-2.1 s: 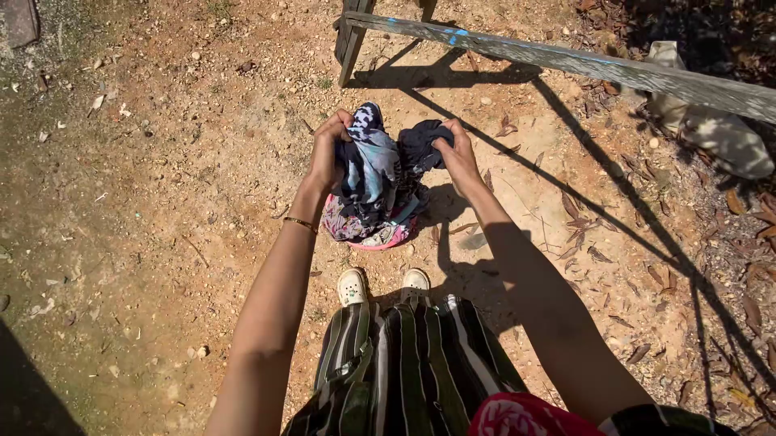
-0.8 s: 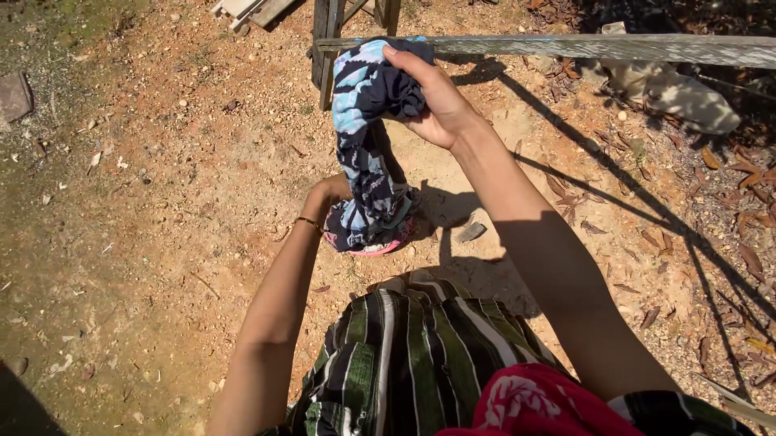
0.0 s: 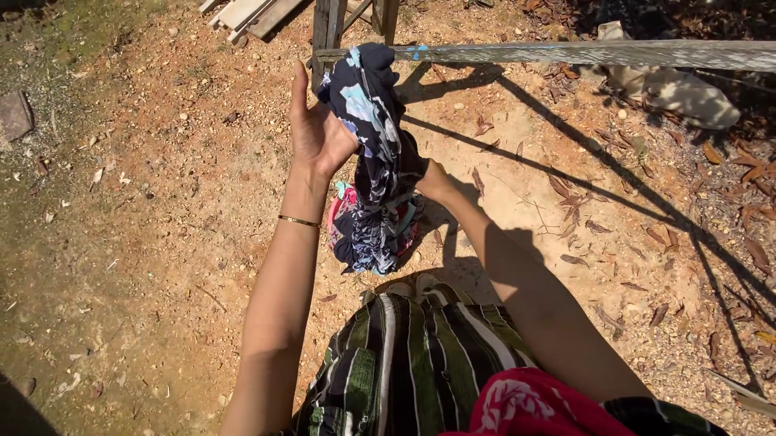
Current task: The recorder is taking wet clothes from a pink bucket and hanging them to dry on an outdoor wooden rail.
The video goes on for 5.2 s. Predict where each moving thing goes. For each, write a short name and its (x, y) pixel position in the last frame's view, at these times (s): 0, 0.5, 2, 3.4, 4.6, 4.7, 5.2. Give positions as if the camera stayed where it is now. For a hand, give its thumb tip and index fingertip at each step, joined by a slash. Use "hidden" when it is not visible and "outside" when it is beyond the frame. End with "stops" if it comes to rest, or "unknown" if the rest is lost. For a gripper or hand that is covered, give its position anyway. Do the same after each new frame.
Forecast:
navy and light blue patterned garment: (378, 151) (391, 163) (610, 188) outside outside outside outside
left hand: (295, 69)/(357, 57) (327, 106)/(314, 105) (600, 55)/(619, 1) outside unknown
right hand: (412, 183)/(420, 161) (503, 126)/(488, 116) outside outside unknown

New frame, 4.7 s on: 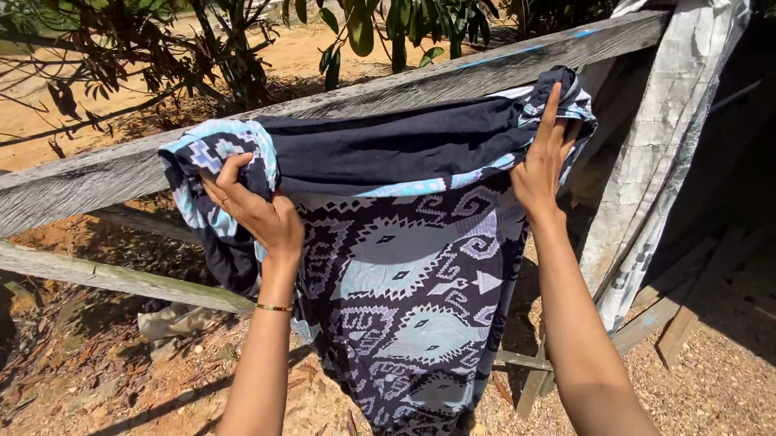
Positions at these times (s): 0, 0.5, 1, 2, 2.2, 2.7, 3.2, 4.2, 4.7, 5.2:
navy and light blue patterned garment: (394, 254) (437, 181) (447, 149) (442, 162) (451, 181) (474, 164) (473, 172) (495, 155) (472, 151) (478, 142)
left hand: (269, 196)/(248, 159) (333, 113)/(320, 64) (331, 82)/(319, 35) (312, 101)/(289, 78) (317, 109)/(296, 95) (299, 106)/(272, 119) (294, 53)/(282, 56) (314, 79)/(321, 90) (287, 24)/(278, 19) (349, 44)/(312, 18)
right hand: (526, 159)/(560, 89) (574, 89)/(616, 13) (581, 39)/outside (475, 48)/(460, 22) (484, 78)/(469, 76) (567, 48)/(570, 37) (559, 72)/(583, 52) (591, 24)/(582, 20) outside outside

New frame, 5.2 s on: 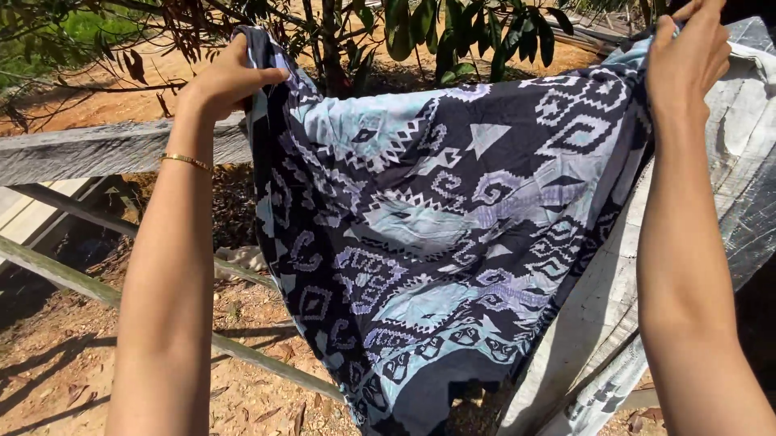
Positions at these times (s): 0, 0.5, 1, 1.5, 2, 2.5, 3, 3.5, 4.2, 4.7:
navy and light blue patterned garment: (436, 218) (432, 235) (428, 196) (439, 215) (438, 223) (428, 212) (420, 206) (445, 228) (430, 215) (428, 210)
left hand: (281, 72)/(254, 34) (323, 107)/(320, 100) (331, 12)/(329, 21) (339, 101)/(332, 97) (289, 74)/(280, 77) (371, 273)/(343, 262) (362, 260)/(346, 263) (304, 114)/(299, 111) (248, 84)/(229, 93) (280, 106)/(251, 76)
right hand: (676, 23)/(694, 15) (505, 91)/(504, 83) (604, 22)/(601, 23) (582, 85)/(603, 72) (612, 62)/(618, 55) (490, 256)/(501, 240) (501, 260)/(517, 251) (619, 72)/(630, 42) (637, 71)/(646, 49) (588, 94)/(601, 71)

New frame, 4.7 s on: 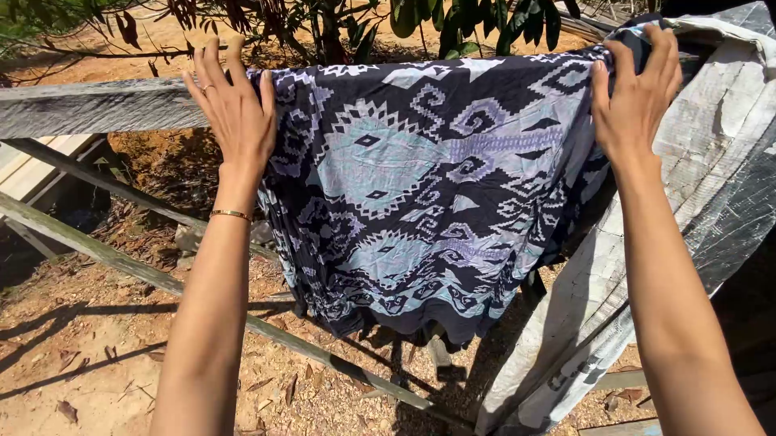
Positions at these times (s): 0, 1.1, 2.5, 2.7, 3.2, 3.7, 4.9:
navy and light blue patterned garment: (418, 188) (379, 242) stops
left hand: (267, 71)/(235, 37) (178, 398)/(149, 371) outside outside outside outside outside
right hand: (596, 68)/(612, 42) (214, 353)/(203, 326) outside outside outside outside outside

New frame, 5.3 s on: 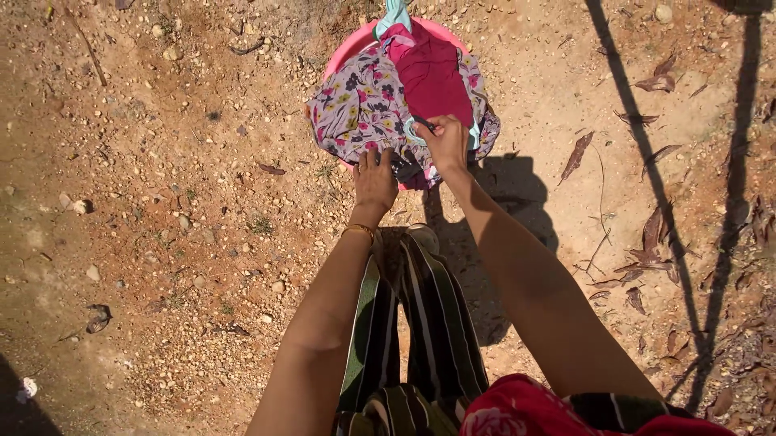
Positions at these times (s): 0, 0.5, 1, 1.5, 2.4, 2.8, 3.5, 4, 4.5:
maroon shirt: (433, 79) (402, 124) (527, 189) (720, 221) outside outside outside hidden hidden
left hand: (388, 178)/(387, 148) (417, 165)/(372, 106) (471, 176)/(460, 138) (691, 123)/(651, 79) outside outside outside unknown
right hand: (415, 129)/(427, 124) (437, 118)/(441, 122) (632, 124)/(625, 135) (771, 227)/outside outside outside outside unknown

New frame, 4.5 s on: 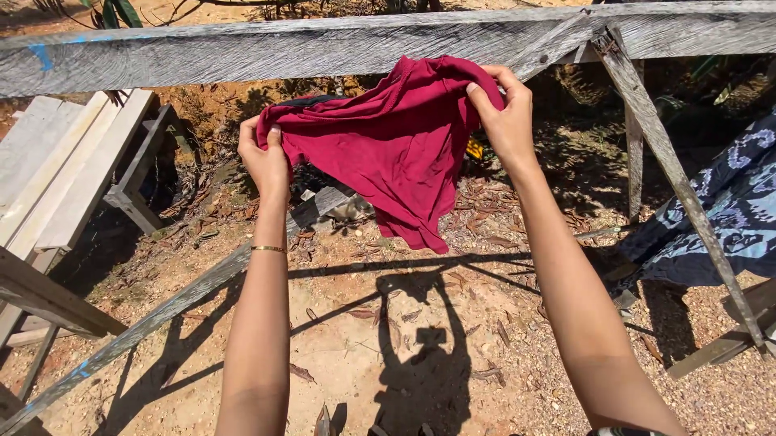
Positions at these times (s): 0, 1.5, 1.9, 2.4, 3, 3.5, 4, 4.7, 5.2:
maroon shirt: (394, 143) (404, 174) (402, 184) (398, 178) (394, 170) (397, 184) (397, 184) hidden hidden
left hand: (277, 127)/(271, 119) (366, 209)/(366, 206) (336, 214)/(344, 216) (359, 221)/(355, 209) (360, 251)/(357, 250) (300, 311)/(301, 310) outside outside outside
right hand: (468, 85)/(470, 72) (442, 161)/(454, 157) (460, 157)/(459, 164) (461, 169)/(463, 179) (452, 199)/(456, 205) (359, 285)/(359, 284) (236, 401)/(238, 399) outside outside

